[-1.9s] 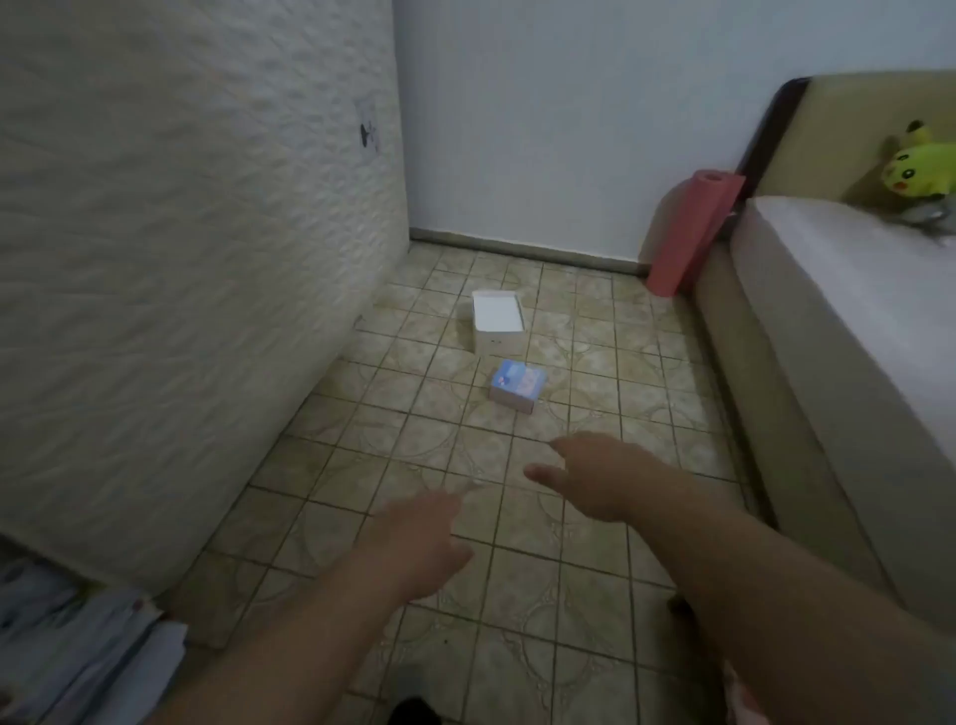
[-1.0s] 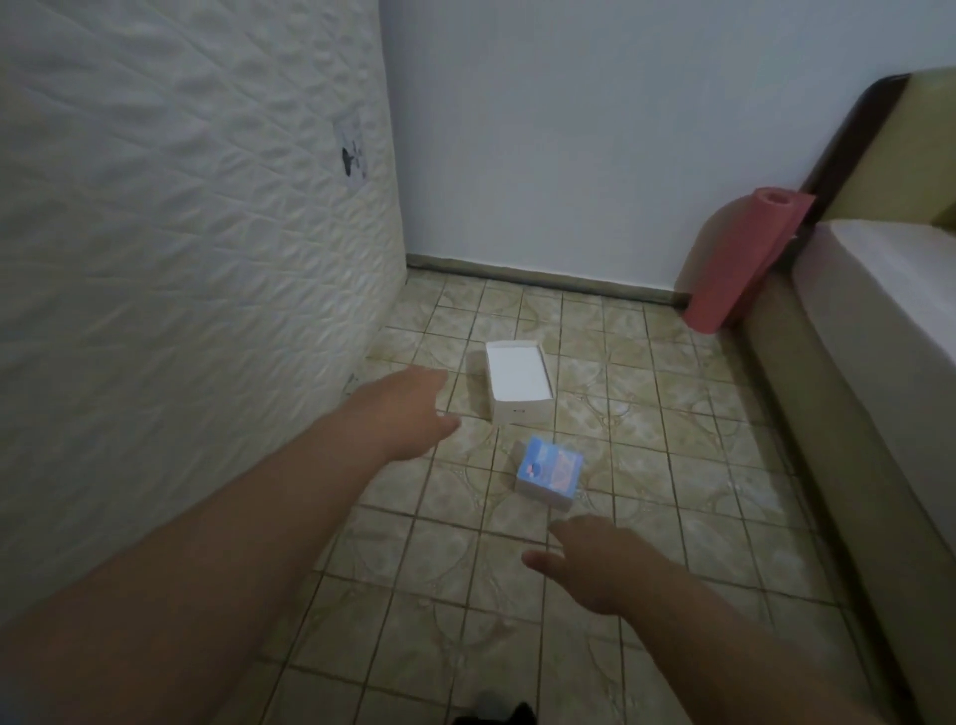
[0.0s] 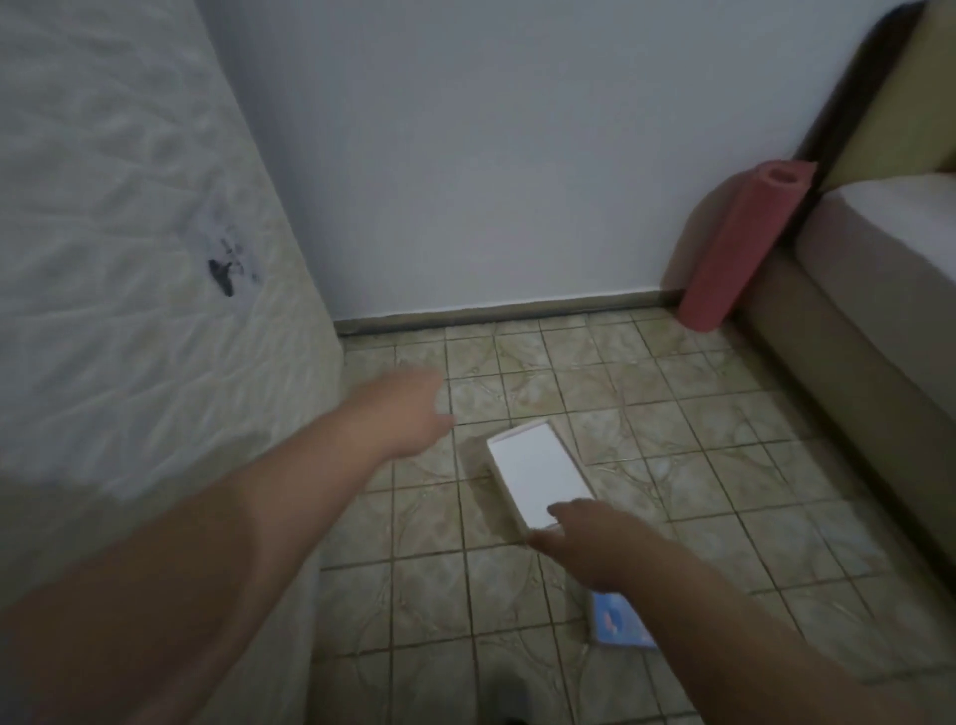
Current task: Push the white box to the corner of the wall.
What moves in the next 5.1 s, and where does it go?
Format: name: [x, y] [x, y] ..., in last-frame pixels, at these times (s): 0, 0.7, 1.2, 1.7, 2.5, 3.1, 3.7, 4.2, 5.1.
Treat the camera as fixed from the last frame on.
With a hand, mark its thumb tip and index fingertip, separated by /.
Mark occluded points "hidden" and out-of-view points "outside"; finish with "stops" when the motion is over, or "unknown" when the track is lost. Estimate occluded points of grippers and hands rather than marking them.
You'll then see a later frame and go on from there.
white cardboard box: [538, 475] [538, 475] [538, 475] [538, 475] [541, 473] [549, 456] [543, 418] [472, 324] [406, 338]
left hand: [457, 411]/[443, 373] [505, 366]/[510, 361] [547, 303]/[562, 291] [533, 411]/[550, 387] [526, 429]/[540, 411] [528, 414]/[543, 395] [512, 384]/[525, 361] [438, 310]/[439, 290] [367, 335]/[365, 319]
right hand: [530, 539]/[536, 517] [579, 289]/[611, 298] [558, 408]/[577, 429] [562, 476]/[600, 478] [573, 513]/[599, 507] [586, 496]/[605, 482] [584, 449]/[603, 434] [523, 328]/[527, 309] [447, 331]/[447, 313]

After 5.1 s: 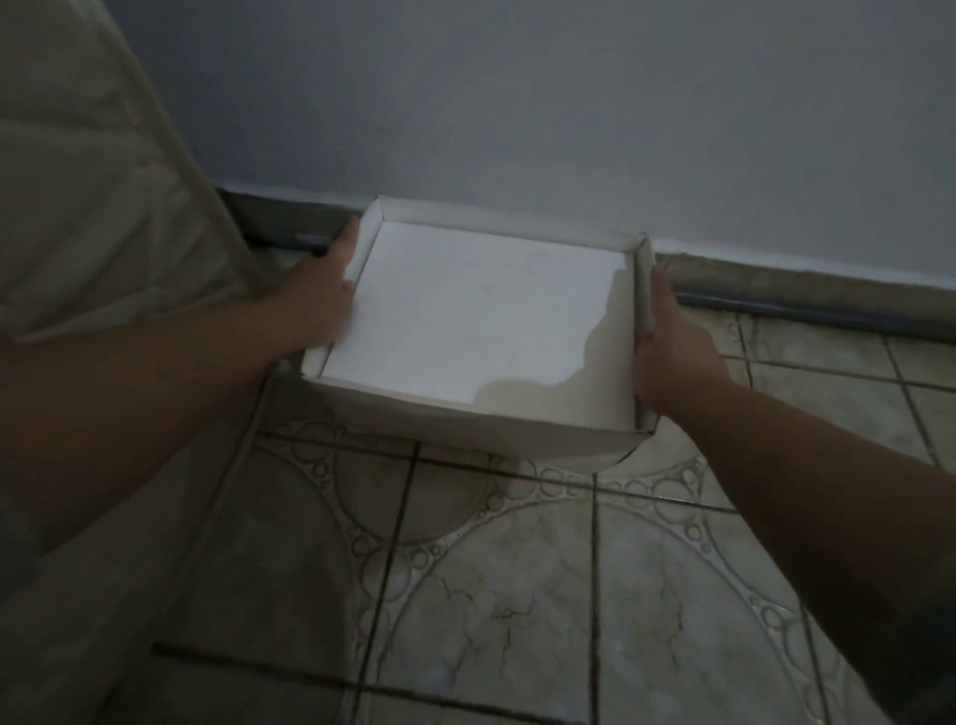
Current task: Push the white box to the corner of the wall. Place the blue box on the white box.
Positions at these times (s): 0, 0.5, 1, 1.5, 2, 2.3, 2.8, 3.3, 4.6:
white cardboard box: [485, 326] [484, 326] [487, 404] stops
left hand: [347, 274]/[351, 213] [367, 274]/[361, 219] outside unknown
right hand: [644, 332]/[663, 261] [633, 329]/[662, 268] outside unknown

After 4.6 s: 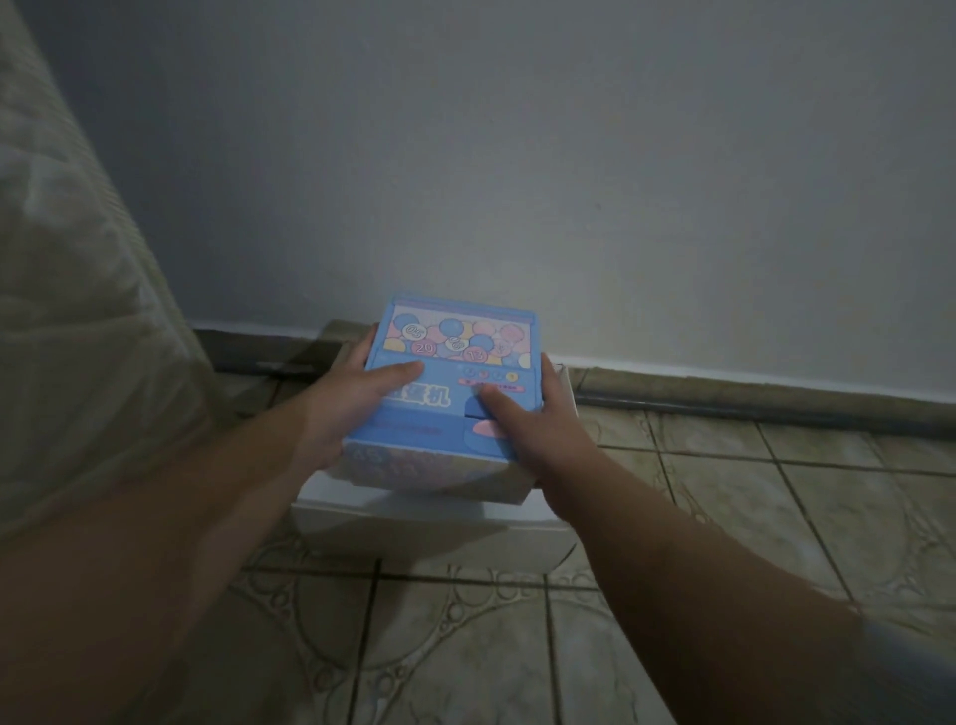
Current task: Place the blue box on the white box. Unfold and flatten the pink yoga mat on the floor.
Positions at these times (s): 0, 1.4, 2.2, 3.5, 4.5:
blue printed box: [451, 389] [452, 420] hidden hidden hidden
left hand: [423, 363]/[410, 331] [444, 379]/[407, 351] unknown
right hand: [478, 385]/[509, 352] [587, 435]/[634, 418] unknown

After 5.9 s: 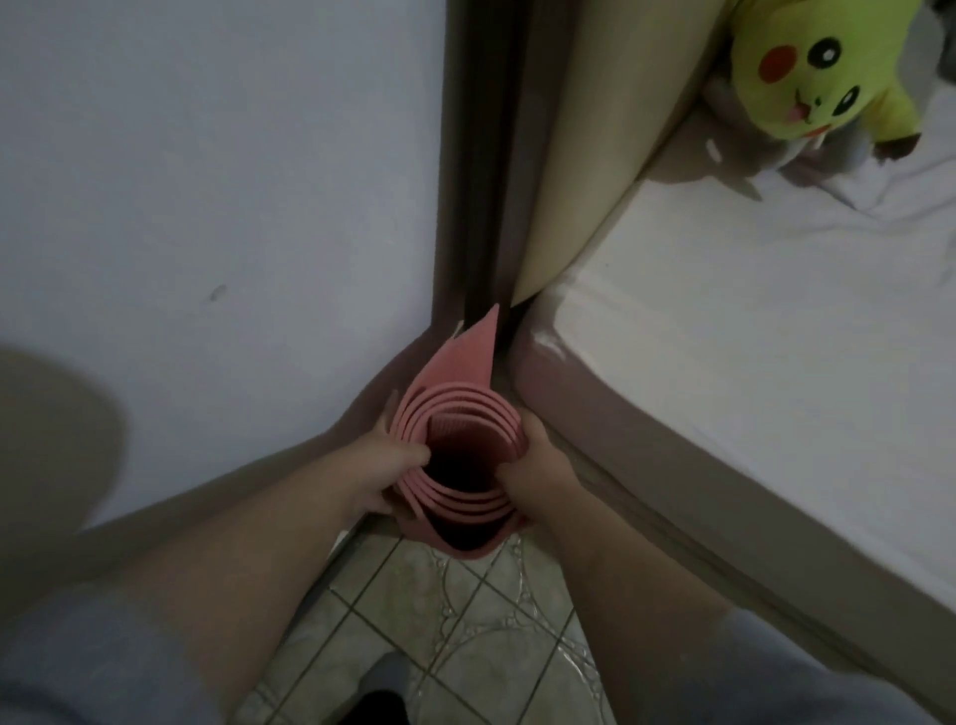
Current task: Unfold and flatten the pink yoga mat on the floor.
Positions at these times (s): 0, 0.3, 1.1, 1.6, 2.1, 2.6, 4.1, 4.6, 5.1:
pink yoga mat: [460, 460] [479, 530] outside outside hidden hidden hidden hidden outside
left hand: [429, 467]/[409, 406] [451, 544]/[445, 458] unknown
right hand: [508, 469]/[511, 414] [550, 554]/[543, 479] unknown

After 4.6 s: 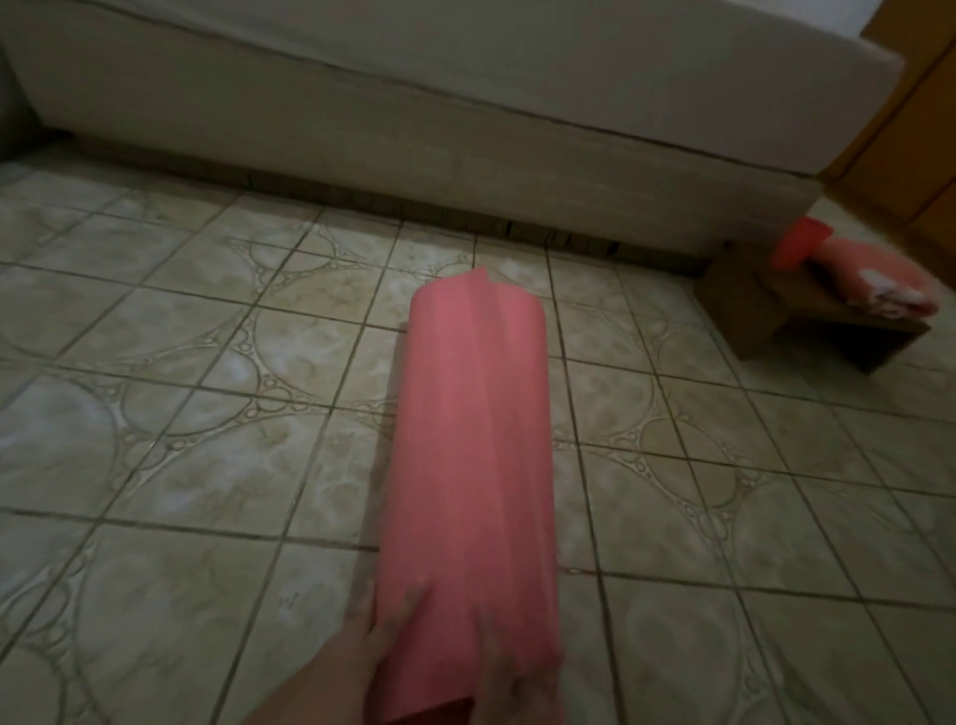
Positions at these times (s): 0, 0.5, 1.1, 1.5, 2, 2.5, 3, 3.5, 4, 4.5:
pink yoga mat: hidden [416, 503] [411, 506] [415, 498] [395, 504] [421, 509] [432, 516] [404, 519] [391, 526] [386, 518]

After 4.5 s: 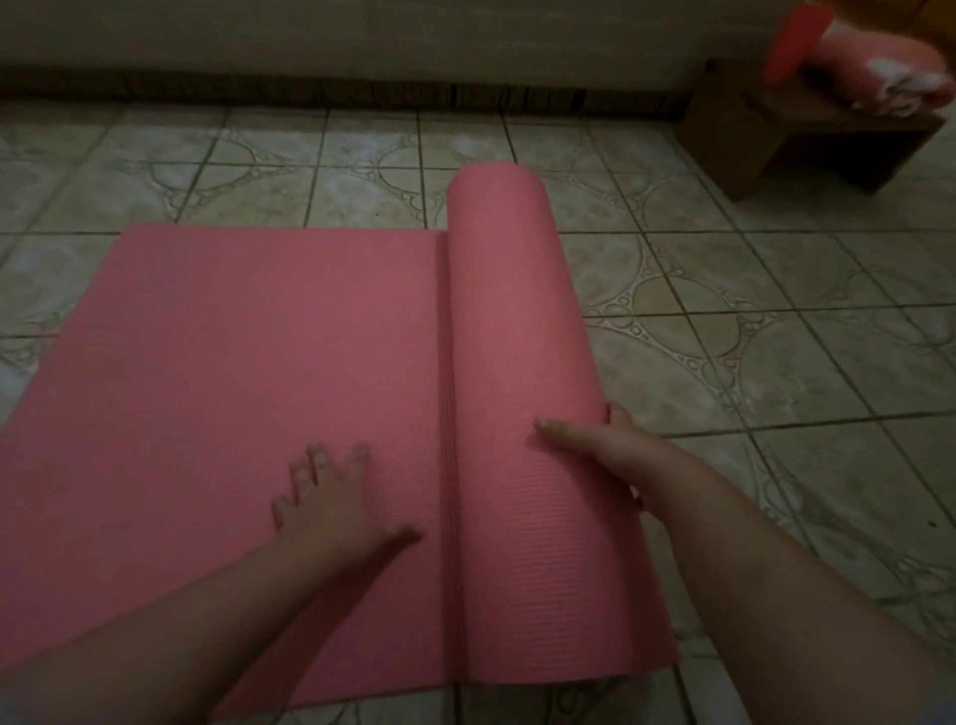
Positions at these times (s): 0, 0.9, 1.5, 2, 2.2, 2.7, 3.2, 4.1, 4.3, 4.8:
pink yoga mat: [358, 426] [321, 422] [347, 426] [320, 429] [319, 433] [335, 426] [342, 423] [368, 425] [366, 424] [347, 431]
left hand: [422, 526]/[357, 438] [351, 546]/[289, 447] [417, 530]/[342, 439] [345, 555]/[280, 447] [348, 548]/[299, 440] [445, 506]/[420, 425] [407, 544]/[387, 441] [438, 549]/[390, 444] [443, 566]/[394, 447] [382, 577]/[343, 448]
right hand: [531, 425]/[590, 399] [481, 450]/[542, 413] [533, 444]/[572, 428] [490, 460]/[532, 431] [496, 464]/[570, 410] [492, 445]/[589, 367] [523, 453]/[580, 349] [550, 430]/[627, 369] [579, 431]/[639, 372] [537, 443]/[593, 374]

